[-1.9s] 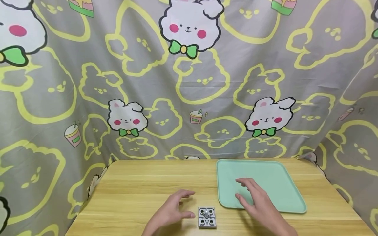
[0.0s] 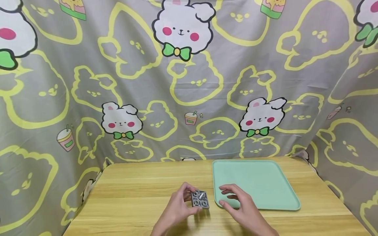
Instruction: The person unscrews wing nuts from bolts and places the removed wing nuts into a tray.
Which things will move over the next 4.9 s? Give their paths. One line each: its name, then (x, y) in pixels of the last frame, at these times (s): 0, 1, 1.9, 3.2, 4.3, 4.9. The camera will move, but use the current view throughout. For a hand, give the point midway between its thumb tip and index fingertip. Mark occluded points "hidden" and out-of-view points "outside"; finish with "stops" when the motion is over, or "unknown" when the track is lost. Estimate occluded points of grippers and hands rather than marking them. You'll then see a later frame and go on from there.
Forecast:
gray square metal plate with bolt: (200, 200) (199, 199) (202, 196) (205, 188) stops
silver wing nut: (202, 196) (205, 198) (208, 197) (210, 188) stops
left hand: (199, 203) (197, 204) (204, 201) (208, 188) stops
right hand: (219, 197) (206, 199) (205, 199) (209, 188) (209, 193) (211, 183)

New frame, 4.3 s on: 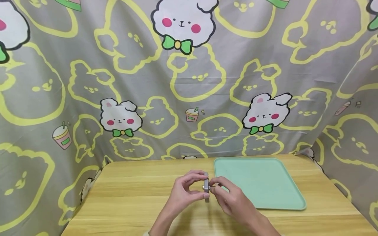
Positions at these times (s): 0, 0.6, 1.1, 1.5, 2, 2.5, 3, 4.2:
right hand: (212, 193) (213, 183) (213, 187) (212, 189) (212, 193) (213, 188) (213, 185) (213, 194)

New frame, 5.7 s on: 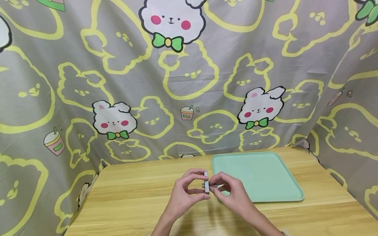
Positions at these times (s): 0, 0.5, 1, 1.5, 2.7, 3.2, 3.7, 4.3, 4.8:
right hand: (210, 189) (209, 190) (211, 180) (209, 185) (208, 189) (210, 180) (209, 185) (207, 189) (207, 191)

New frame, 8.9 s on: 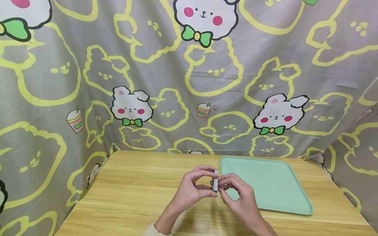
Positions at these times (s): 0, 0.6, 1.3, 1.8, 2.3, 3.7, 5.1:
right hand: (219, 190) (222, 180) (220, 185) (220, 191) (219, 188) (220, 189) (221, 184)

